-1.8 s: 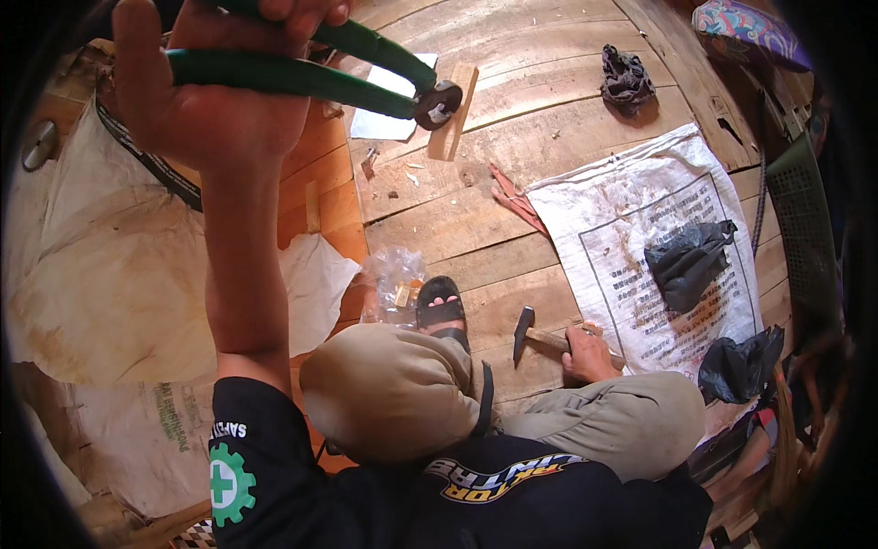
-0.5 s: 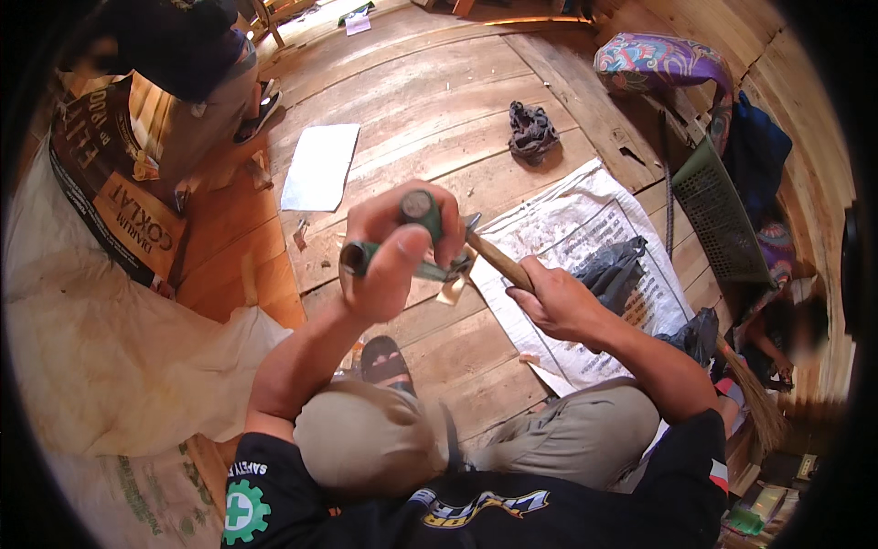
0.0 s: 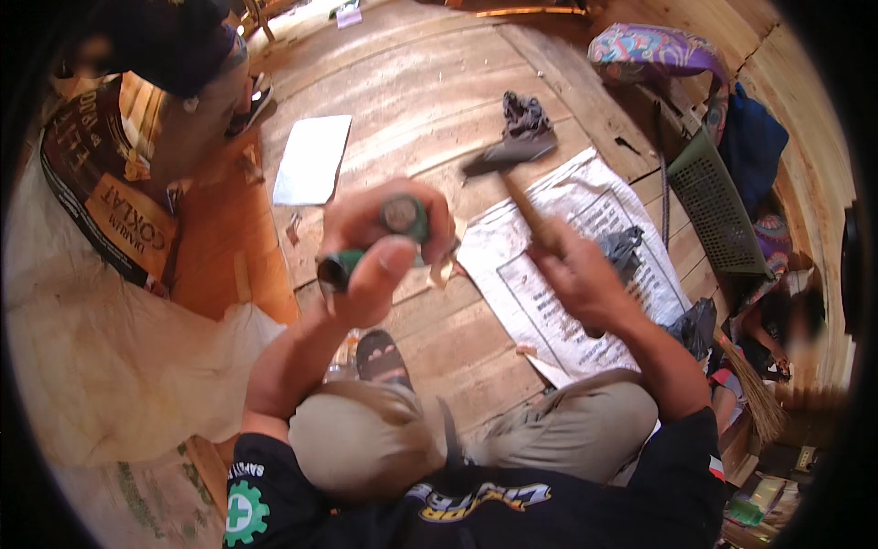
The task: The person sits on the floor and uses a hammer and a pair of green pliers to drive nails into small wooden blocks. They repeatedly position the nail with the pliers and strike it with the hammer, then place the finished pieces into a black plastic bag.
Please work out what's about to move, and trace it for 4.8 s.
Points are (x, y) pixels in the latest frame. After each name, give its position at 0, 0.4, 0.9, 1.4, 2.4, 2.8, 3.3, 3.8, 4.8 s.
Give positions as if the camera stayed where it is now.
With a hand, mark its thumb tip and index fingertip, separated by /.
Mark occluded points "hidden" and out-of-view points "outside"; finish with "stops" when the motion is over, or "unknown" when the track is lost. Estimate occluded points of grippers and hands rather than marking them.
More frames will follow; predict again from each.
green-handled pliers: (377, 250) (408, 245) (395, 232) (371, 233) (346, 210) (335, 201) (331, 216) (332, 246) (396, 253)
wooden-handled hammer: (530, 213) (526, 234) (577, 188) (566, 212) (547, 242) (521, 271) (542, 256) (530, 229) (526, 239)
small wooden block: (443, 269) (451, 277) (454, 257) (445, 247) (418, 240) (398, 242) (413, 260) (433, 283) (491, 272)
left hand: (399, 244)/(435, 229) (391, 226)/(435, 212) (340, 215)/(407, 198) (279, 219)/(367, 190) (234, 171)/(315, 156) (281, 153)/(341, 147) (275, 168)/(341, 167) (226, 217)/(323, 192) (229, 271)/(320, 239)
right hand: (531, 254)/(544, 244) (537, 263)/(549, 252) (560, 233)/(568, 226) (555, 258)/(562, 247) (535, 277)/(545, 268) (530, 301)/(533, 287) (536, 274)/(548, 279) (530, 264)/(539, 257) (550, 272)/(552, 252)

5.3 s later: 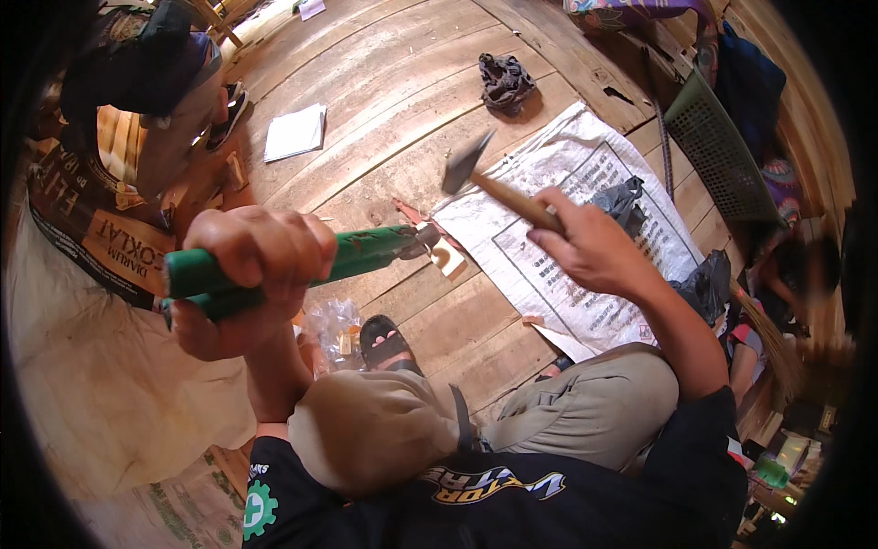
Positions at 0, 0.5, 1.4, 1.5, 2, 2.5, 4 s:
green-handled pliers: (340, 251) (318, 245) (296, 237) (281, 236) (292, 235) (294, 219) (290, 225)
wooden-handled hammer: (512, 199) (520, 222) (507, 239) (512, 232) (493, 228) (500, 230) (527, 252)
small wooden block: (444, 254) (424, 240) (397, 241) (388, 239) (379, 239) (384, 224) (420, 233)
left hand: (162, 325)/(248, 278) (160, 285)/(236, 243) (180, 230)/(243, 190) (164, 229)/(223, 188) (213, 222)/(262, 190) (202, 201)/(243, 179) (164, 205)/(201, 183)
right hand: (535, 239)/(548, 225) (546, 250)/(555, 231) (528, 260)/(537, 244) (532, 259)/(542, 243) (513, 257)/(521, 243) (516, 249)/(527, 242) (554, 255)/(556, 248)

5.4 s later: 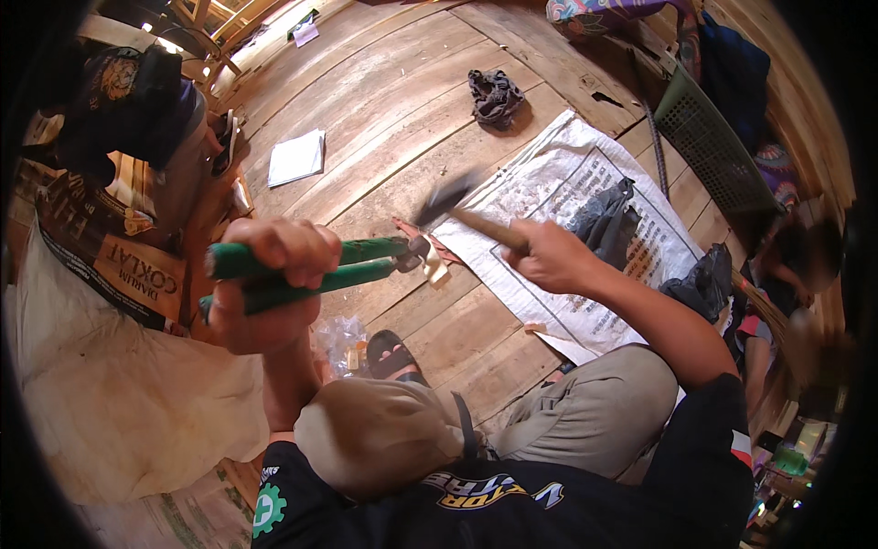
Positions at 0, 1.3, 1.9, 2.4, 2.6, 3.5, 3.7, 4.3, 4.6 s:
green-handled pliers: (336, 264) (299, 236) (316, 230) (324, 225) (314, 218) (330, 227) (324, 220) (323, 220) (328, 228)
wooden-handled hammer: (487, 228) (512, 249) (501, 205) (498, 235) (571, 146) (501, 227) (615, 149) (618, 158) (525, 210)
small wooden block: (432, 264) (356, 231) (396, 240) (413, 235) (408, 226) (430, 239) (425, 232) (420, 237) (432, 245)
left hand: (207, 288)/(272, 260) (250, 218)/(301, 185) (239, 211)/(272, 197) (233, 199)/(262, 187) (224, 202)/(252, 191) (230, 209)/(259, 197) (219, 204)/(248, 192) (228, 199)/(256, 186) (230, 209)/(256, 200)
right hand: (516, 252)/(525, 249) (540, 277)/(544, 262) (516, 246)/(525, 240) (514, 261)/(522, 251) (516, 201)/(527, 215) (527, 253)/(530, 253) (545, 191)/(553, 205) (534, 199)/(544, 216) (539, 241)/(543, 240)

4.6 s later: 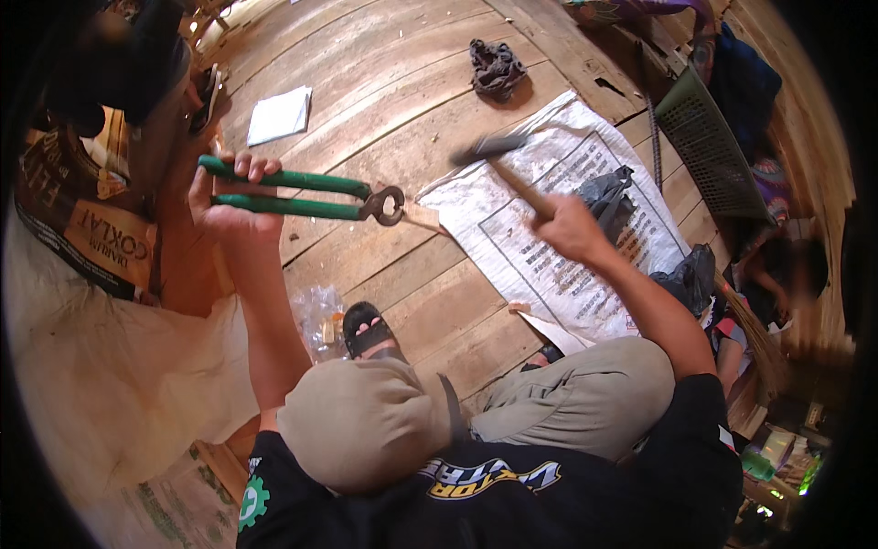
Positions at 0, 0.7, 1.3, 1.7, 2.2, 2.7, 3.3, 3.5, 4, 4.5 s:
green-handled pliers: (306, 194) (308, 190) (304, 188) (293, 194) (306, 153) (364, 146) (368, 164) (384, 182) (437, 220) (409, 197)
wooden-handled hammer: (519, 185) (628, 125) (635, 164) (538, 164) (500, 240) (495, 235) (493, 258) (529, 210) stops
small wooden block: (420, 217) (407, 211) (411, 207) (409, 207) (447, 196) (451, 196) (451, 211) (465, 224) (519, 272) (508, 242)
left hand: (198, 171)/(227, 162) (203, 165)/(230, 156) (197, 163)/(224, 154) (170, 184)/(204, 161) (155, 112)/(198, 94) (255, 80)/(295, 77) (269, 104)/(307, 102) (269, 120)/(322, 114) (312, 168)/(389, 166) (276, 142)/(350, 123)
right hand: (531, 220)/(535, 218) (548, 171)/(558, 187) (544, 173)/(551, 189) (536, 205)/(540, 210) (512, 268)/(516, 265) (509, 269)/(512, 265) (507, 285)/(510, 287) (526, 253)/(534, 261) (532, 247)/(541, 253) (538, 251)/(543, 253)

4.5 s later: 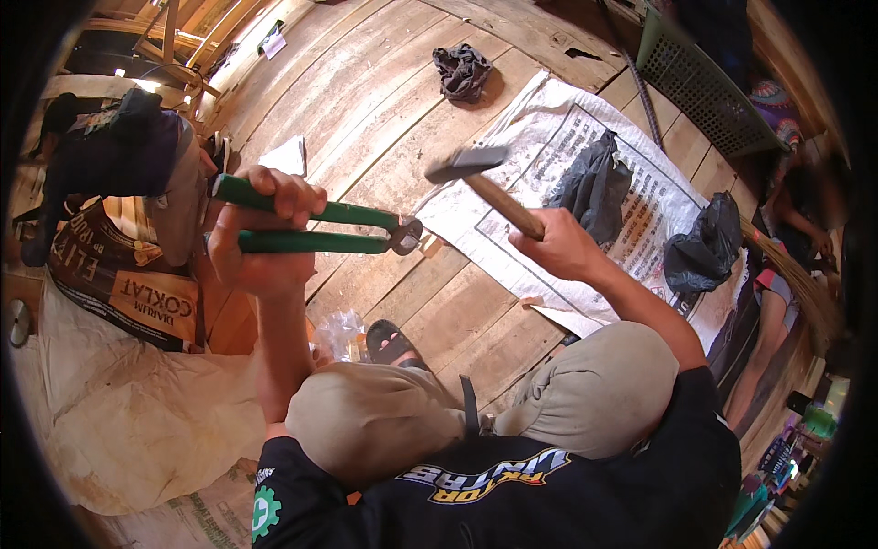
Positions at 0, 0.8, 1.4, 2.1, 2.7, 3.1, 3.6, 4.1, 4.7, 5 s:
green-handled pliers: (327, 226) (312, 226) (369, 229) (376, 219) (382, 218) (386, 213) (390, 213) (391, 211) (397, 210) (399, 210)
wooden-handled hammer: (501, 202) (499, 244) (489, 221) (495, 216) (498, 217) (501, 214) (500, 216) (505, 216) (510, 215) (512, 209)
small wooden block: (429, 243) (431, 237) (460, 256) (468, 253) (474, 254) (475, 252) (474, 254) (476, 253) (481, 248) (481, 245)
left hand: (218, 215)/(264, 186) (214, 209)/(259, 183) (282, 196)/(331, 175) (272, 201)/(331, 161) (260, 200)/(324, 143) (274, 187)/(328, 140) (288, 174)/(340, 154) (291, 169)/(333, 150) (281, 173)/(326, 142) (286, 175)/(336, 150)
right hand: (515, 241)/(526, 241) (507, 259)/(520, 258) (475, 255)/(481, 255) (481, 254)/(484, 251) (486, 253)/(487, 249) (490, 251)/(492, 249) (489, 252)/(492, 249) (493, 251)/(494, 248) (499, 242)/(498, 240) (501, 240)/(501, 238)

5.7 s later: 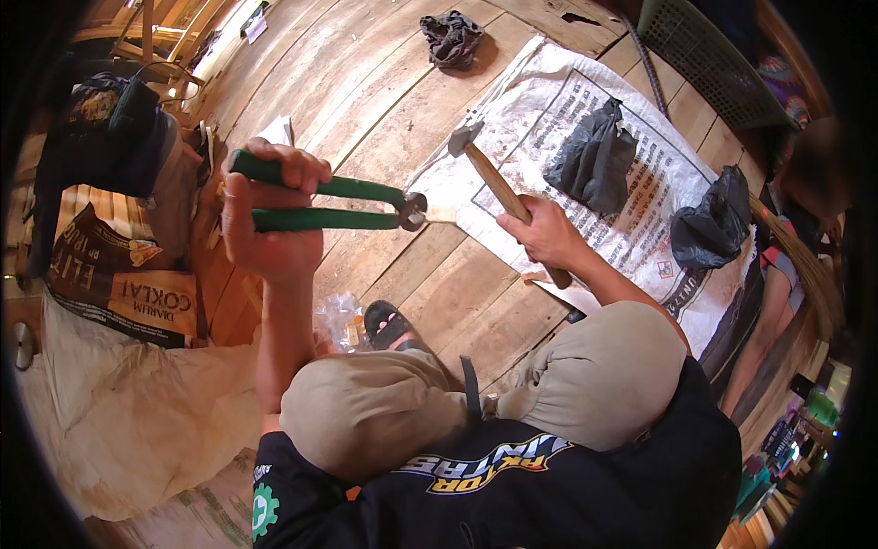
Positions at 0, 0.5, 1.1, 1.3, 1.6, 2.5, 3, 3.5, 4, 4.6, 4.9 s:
green-handled pliers: (333, 203) (303, 203) (284, 208) (295, 224) (370, 258) (380, 259) (380, 259) (380, 259) (378, 257) (406, 247) (328, 205)
wooden-handled hammer: (499, 188) (551, 132) (511, 146) (523, 177) (518, 222) (527, 234) (525, 235) stops
small wooden block: (439, 213) (420, 203) (300, 164) (272, 156) (272, 156) (272, 156) (272, 158) (322, 239) (317, 259) (283, 266) (188, 201)
left hand: (227, 184)/(272, 150) (186, 197)/(221, 166) (180, 190)/(204, 192) (227, 183)/(248, 189) (345, 215)/(352, 224) (288, 181)/(281, 180) (279, 170)/(276, 173) (328, 262)/(336, 248) (334, 275)/(338, 259) (292, 275)/(308, 267) (207, 208)/(221, 196)
right hand: (500, 224)/(512, 223) (510, 203)/(524, 212) (523, 190)/(532, 189) (537, 206)/(545, 197) (536, 248)/(547, 232) (529, 246)/(541, 224) (526, 247)/(538, 227) (516, 226)/(519, 213) (398, 261)/(391, 265) (421, 255)/(417, 251) (358, 196)/(370, 180)

